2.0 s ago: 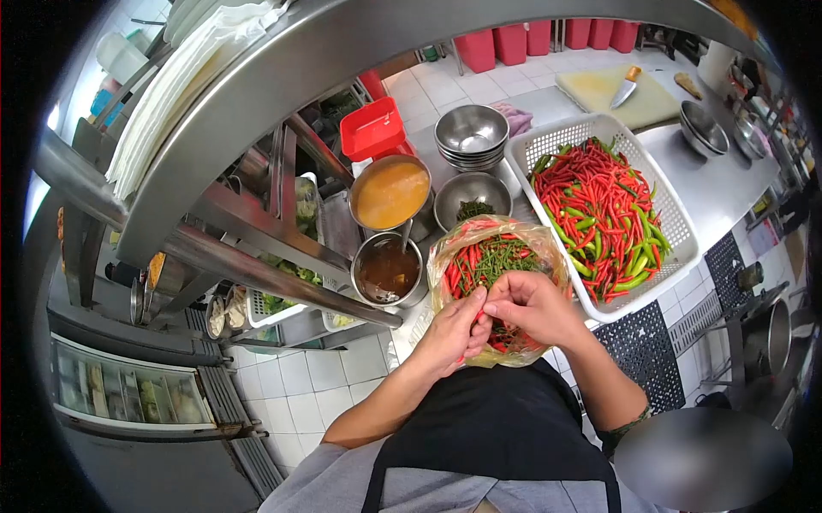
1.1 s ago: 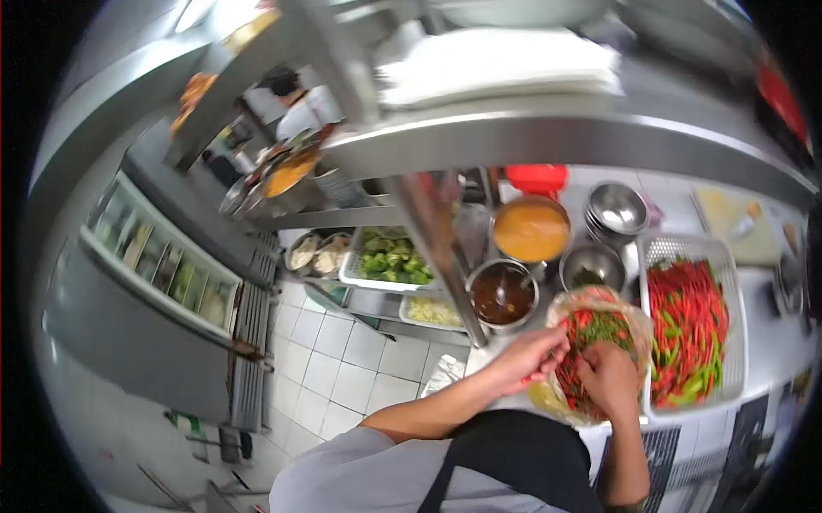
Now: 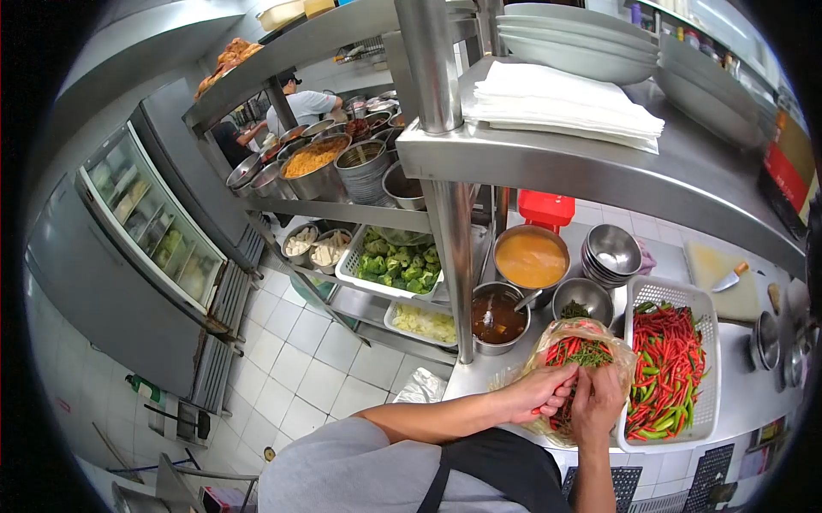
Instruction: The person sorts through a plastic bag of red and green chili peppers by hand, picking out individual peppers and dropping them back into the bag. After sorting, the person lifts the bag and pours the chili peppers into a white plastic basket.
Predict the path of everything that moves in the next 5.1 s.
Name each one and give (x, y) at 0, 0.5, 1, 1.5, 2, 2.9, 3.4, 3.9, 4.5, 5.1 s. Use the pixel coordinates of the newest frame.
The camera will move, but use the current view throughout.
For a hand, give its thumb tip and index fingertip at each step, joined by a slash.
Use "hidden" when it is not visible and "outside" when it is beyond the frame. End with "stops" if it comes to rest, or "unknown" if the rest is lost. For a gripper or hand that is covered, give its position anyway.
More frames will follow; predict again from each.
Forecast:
bunch of red chili peppers: (550, 399) (551, 380) (541, 396) (535, 442) (563, 399) (538, 405) (534, 433) (541, 407) (540, 382) (559, 383)
left hand: (573, 363)/(564, 384) (563, 355)/(568, 377) (564, 365)/(565, 384) (567, 431)/(565, 439) (579, 381)/(573, 394) (554, 382)/(559, 396) (560, 418)/(550, 431) (563, 391)/(555, 402) (557, 360)/(552, 373) (577, 359)/(585, 372)
right hand: (588, 373)/(589, 372) (567, 404)/(572, 386) (584, 390)/(587, 377) (601, 380)/(603, 372) (591, 389)/(593, 389) (575, 373)/(577, 363) (567, 372)/(569, 361) (576, 367)/(575, 362) (577, 368)/(577, 362) (597, 381)/(601, 376)

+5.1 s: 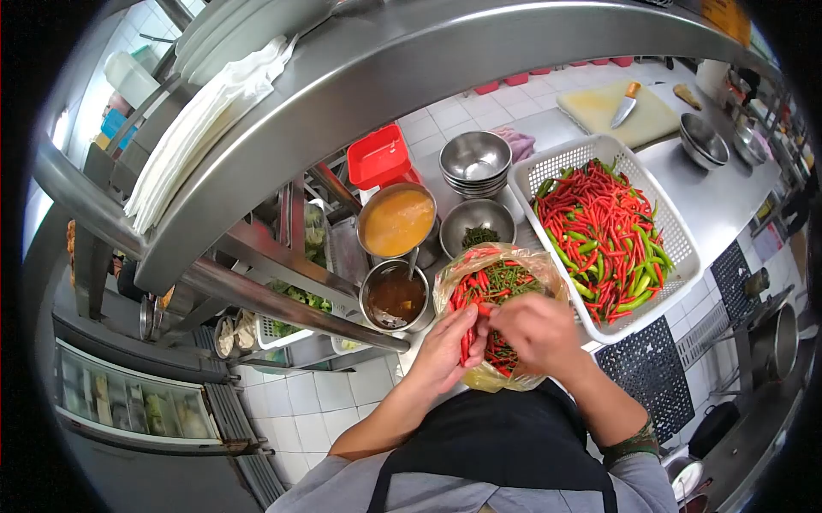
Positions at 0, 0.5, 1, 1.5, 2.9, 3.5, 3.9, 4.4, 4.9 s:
bunch of red chili peppers: (467, 341) (475, 370) (461, 362) (475, 358) (472, 364) (447, 369) (461, 345) (473, 354) (451, 352)
left hand: (470, 307)/(489, 313) (489, 340)/(488, 364) (461, 335)/(478, 346) (477, 325)/(489, 336) (479, 331)/(487, 346) (453, 347)/(460, 351) (455, 310)/(475, 315) (479, 322)/(492, 332) (461, 322)/(468, 333)
right hand: (500, 322)/(499, 315) (498, 341)/(498, 340) (500, 299)/(499, 289) (488, 334)/(496, 334) (498, 325)/(497, 323) (483, 291)/(477, 285) (491, 316)/(493, 318) (490, 319)/(500, 325) (511, 311)/(518, 301)

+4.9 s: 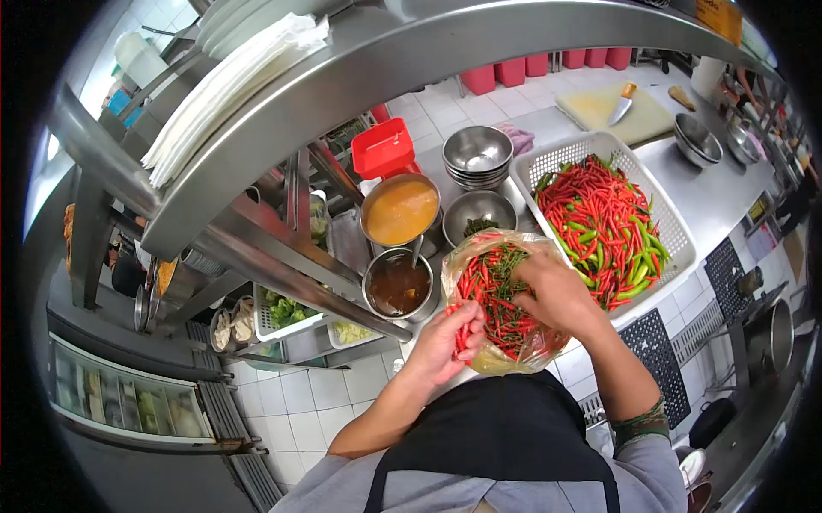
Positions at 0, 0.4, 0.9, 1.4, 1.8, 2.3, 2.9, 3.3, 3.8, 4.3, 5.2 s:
bunch of red chili peppers: (461, 332) (457, 333) (468, 324) (487, 323) (473, 319) (485, 321) (482, 322) (478, 322) (535, 239) hidden hidden
left hand: (471, 302)/(478, 313) (464, 307)/(472, 314) (478, 299)/(486, 307) (499, 306)/(509, 315) (482, 300)/(493, 306) (496, 303)/(503, 309) (498, 310)/(501, 319) (496, 317)/(496, 330) (547, 222)/(552, 228) (608, 150)/(599, 156) (496, 344)/(495, 321)
right hand: (519, 292)/(526, 282) (515, 316)/(516, 310) (501, 288)/(506, 293) (506, 279)/(509, 286) (532, 275)/(535, 281) (508, 283)/(513, 287) (503, 291)/(514, 292) (504, 305)/(512, 305) (522, 306)/(529, 293) (529, 310)/(535, 304) (504, 299)/(497, 288)

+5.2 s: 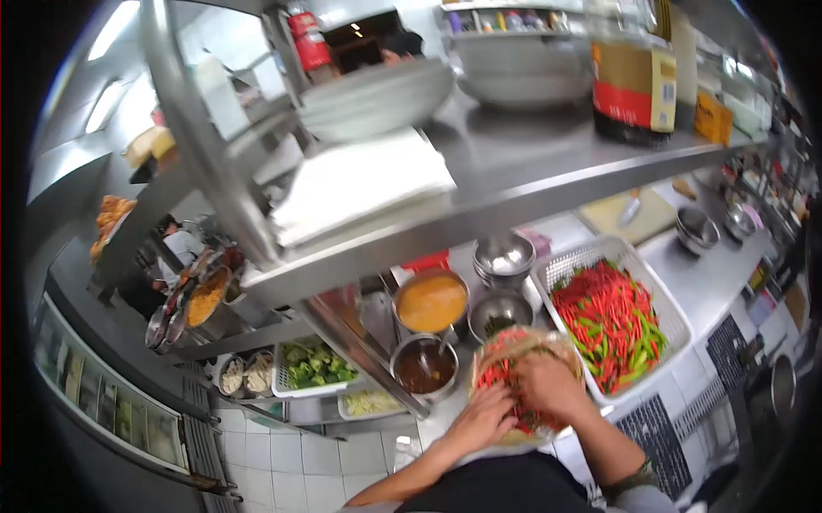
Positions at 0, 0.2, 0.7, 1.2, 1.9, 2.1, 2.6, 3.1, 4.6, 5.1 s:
bunch of red chili peppers: hidden hidden hidden hidden (490, 431) (499, 418) (508, 386) (482, 389) (496, 411) (485, 397)
left hand: (514, 419)/(514, 400) (509, 424)/(510, 403) (494, 424)/(498, 405) (473, 426)/(480, 404) (491, 435)/(493, 443) (501, 422)/(507, 429) (511, 385)/(509, 383) (490, 385)/(493, 385) (505, 404)/(511, 407) (487, 398)/(496, 396)
right hand: (523, 382)/(517, 373) (536, 372)/(529, 364) (504, 367)/(512, 363) (516, 378)/(524, 379) (494, 426)/(501, 427) (524, 387)/(529, 384) (527, 392)/(533, 388) (535, 389)/(524, 385) (511, 391)/(523, 393) (517, 355)/(523, 358)

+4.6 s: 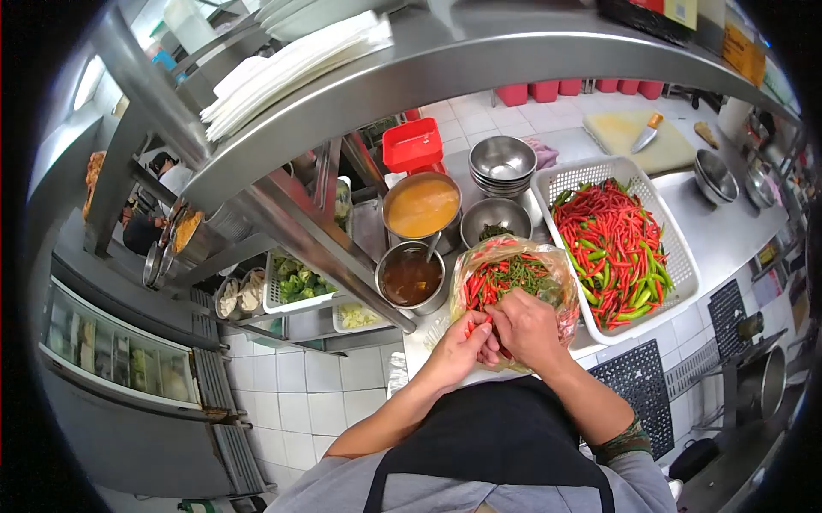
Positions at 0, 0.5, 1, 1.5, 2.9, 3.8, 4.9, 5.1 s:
bunch of red chili peppers: (477, 331) (465, 313) (443, 304) (488, 294) (470, 317) (479, 332) (435, 306) (446, 314)
left hand: (487, 324)/(493, 328) (466, 315)/(477, 313) (450, 302)/(455, 307) (496, 296)/(503, 296) (485, 296)/(487, 305) (495, 315)/(500, 324) (444, 282)/(447, 292) (459, 295)/(459, 301)
right hand: (492, 310)/(506, 313) (502, 269)/(510, 272) (490, 282)/(494, 279) (500, 282)/(509, 287) (517, 330)/(521, 321) (501, 312)/(498, 307) (489, 298)/(501, 295) (492, 300)/(501, 298)

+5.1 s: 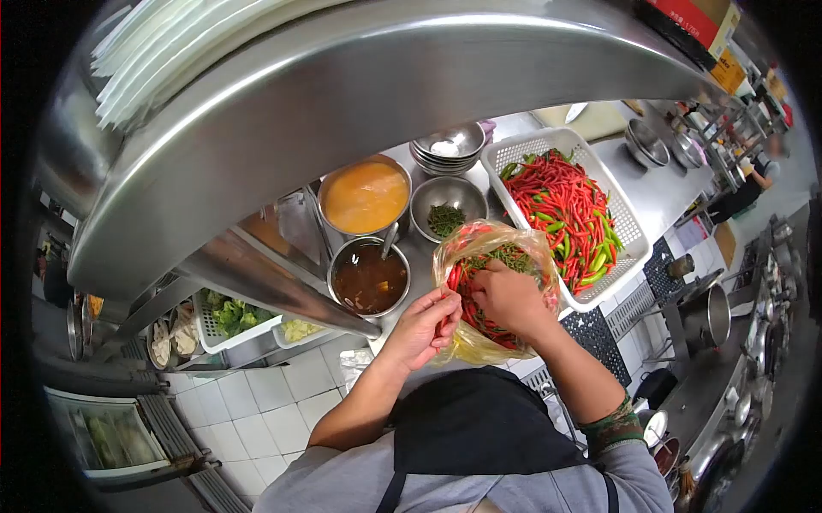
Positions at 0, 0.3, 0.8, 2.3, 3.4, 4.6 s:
bunch of red chili peppers: (443, 321) (462, 324) (482, 354) (449, 330) (494, 344) (446, 335)
left hand: (454, 298)/(454, 304) (473, 303)/(479, 309) (501, 327)/(504, 349) (445, 288)/(453, 313) (504, 322)/(500, 347) (443, 304)/(463, 321)
right hand: (479, 293)/(486, 288) (504, 305)/(507, 301) (513, 327)/(513, 328) (488, 295)/(497, 295) (515, 334)/(514, 327) (473, 291)/(477, 283)

